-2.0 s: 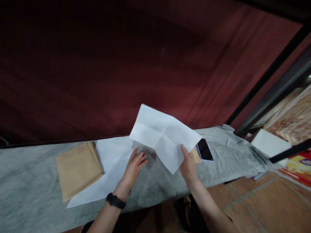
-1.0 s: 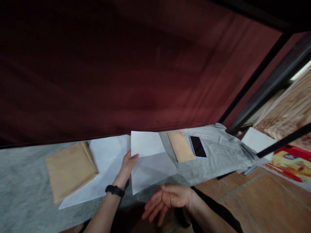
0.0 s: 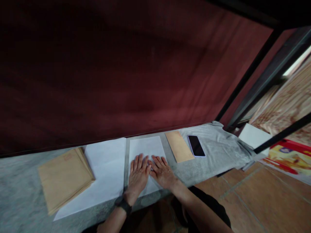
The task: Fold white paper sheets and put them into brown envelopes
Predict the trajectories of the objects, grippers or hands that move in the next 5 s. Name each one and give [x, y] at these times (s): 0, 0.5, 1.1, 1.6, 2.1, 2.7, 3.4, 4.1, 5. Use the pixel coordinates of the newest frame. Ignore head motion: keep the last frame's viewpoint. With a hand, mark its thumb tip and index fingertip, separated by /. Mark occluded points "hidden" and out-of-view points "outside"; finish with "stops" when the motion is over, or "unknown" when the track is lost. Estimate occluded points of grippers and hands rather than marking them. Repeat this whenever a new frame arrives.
white paper sheet: [147, 162] [147, 161] [147, 162] [147, 161] [148, 163] [149, 161] [147, 157] stops
left hand: [149, 167]/[148, 157] [155, 190]/[154, 172] [144, 196]/[150, 178] [140, 192]/[148, 181] [140, 190]/[142, 181] [136, 172]/[137, 172] [133, 162]/[131, 165] [131, 159]/[131, 156] [130, 161]/[133, 156]
right hand: [151, 172]/[149, 162] [155, 167]/[153, 157] [159, 170]/[157, 160] [166, 172]/[159, 164] [168, 173]/[171, 178] [168, 163]/[169, 169] [164, 155]/[165, 156] [162, 150]/[165, 150] [147, 159]/[147, 150]

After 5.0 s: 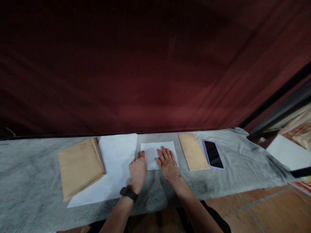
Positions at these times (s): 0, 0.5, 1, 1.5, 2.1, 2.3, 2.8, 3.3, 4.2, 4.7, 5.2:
white paper sheet: [158, 155] [158, 155] [159, 155] [159, 155] [158, 156] [158, 156] [159, 155] [159, 155] [156, 157] [160, 166] [160, 166]
left hand: [141, 160]/[143, 154] [159, 159]/[156, 150] [152, 158]/[147, 149] [150, 160]/[150, 150] [149, 161]/[145, 151] [157, 165]/[157, 153] [154, 165]/[151, 154] [154, 165]/[150, 154] [146, 154]/[147, 150] unknown
right hand: [158, 160]/[158, 150] [161, 159]/[159, 150] [169, 155]/[172, 147] [154, 154]/[154, 147] [166, 153]/[171, 145] [167, 154]/[172, 145] [168, 155]/[173, 146] [174, 154]/[175, 150] [163, 175]/[156, 172] [158, 170]/[153, 162] [166, 157]/[168, 147]

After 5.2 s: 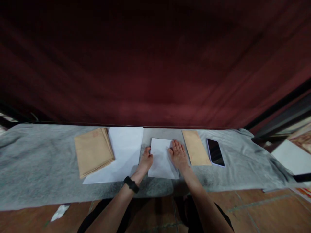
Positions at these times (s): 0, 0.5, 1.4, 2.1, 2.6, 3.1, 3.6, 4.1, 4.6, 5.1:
white paper sheet: [163, 158] [162, 158] [163, 159] [161, 157] [162, 158] [163, 155] [162, 149] [165, 152] [164, 156] [163, 156]
right hand: [169, 150]/[171, 142] [164, 161]/[163, 151] [172, 162]/[173, 151] [169, 169]/[167, 156] [180, 168]/[172, 158] [178, 165]/[170, 158] [182, 151]/[181, 151] [185, 145]/[184, 140] [160, 164]/[160, 153] [171, 153]/[175, 145]

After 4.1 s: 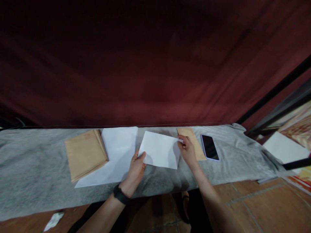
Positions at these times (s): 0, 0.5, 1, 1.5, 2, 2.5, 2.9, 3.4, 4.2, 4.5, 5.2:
white paper sheet: [160, 150] [159, 154] [159, 154] [159, 155] [160, 155] [160, 155] [160, 154] [159, 155] [153, 133] [157, 150] [156, 155]
left hand: [147, 153]/[145, 149] [149, 159]/[148, 153] [147, 159]/[147, 155] unknown
right hand: [179, 142]/[178, 137] [156, 162]/[155, 152] [166, 151]/[170, 143] [153, 154]/[153, 145] [155, 154]/[155, 145] [162, 152]/[164, 143] [164, 152]/[164, 144] [165, 153]/[169, 144] [173, 146]/[177, 132] [169, 164]/[159, 160] [171, 169]/[164, 164]

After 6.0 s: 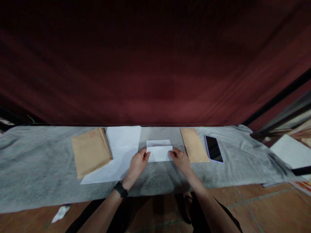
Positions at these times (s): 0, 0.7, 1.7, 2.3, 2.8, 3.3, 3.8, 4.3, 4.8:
left hand: [148, 153]/[147, 157] [148, 152]/[147, 145] [149, 149]/[150, 145] [161, 151]/[160, 143] [158, 152]/[154, 143] [157, 154]/[156, 143] [157, 153]/[152, 143] [156, 153]/[152, 143] [154, 153]/[151, 144]
right hand: [171, 152]/[171, 154] [169, 149]/[172, 150] [159, 151]/[159, 144] [162, 153]/[160, 144] [166, 149]/[168, 141] [162, 153]/[162, 144] [167, 150]/[169, 142] [160, 156]/[161, 146] [163, 155]/[166, 146]

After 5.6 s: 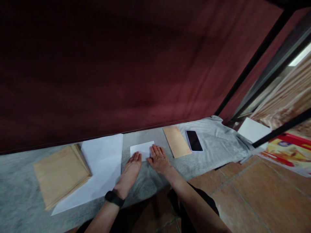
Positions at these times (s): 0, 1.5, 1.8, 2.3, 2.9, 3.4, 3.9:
right hand: [148, 159]/[151, 148] [159, 152]/[159, 153] [159, 153]/[160, 152] [154, 152]/[153, 148] [152, 154]/[153, 145] [154, 153]/[155, 145] [154, 157]/[153, 148]

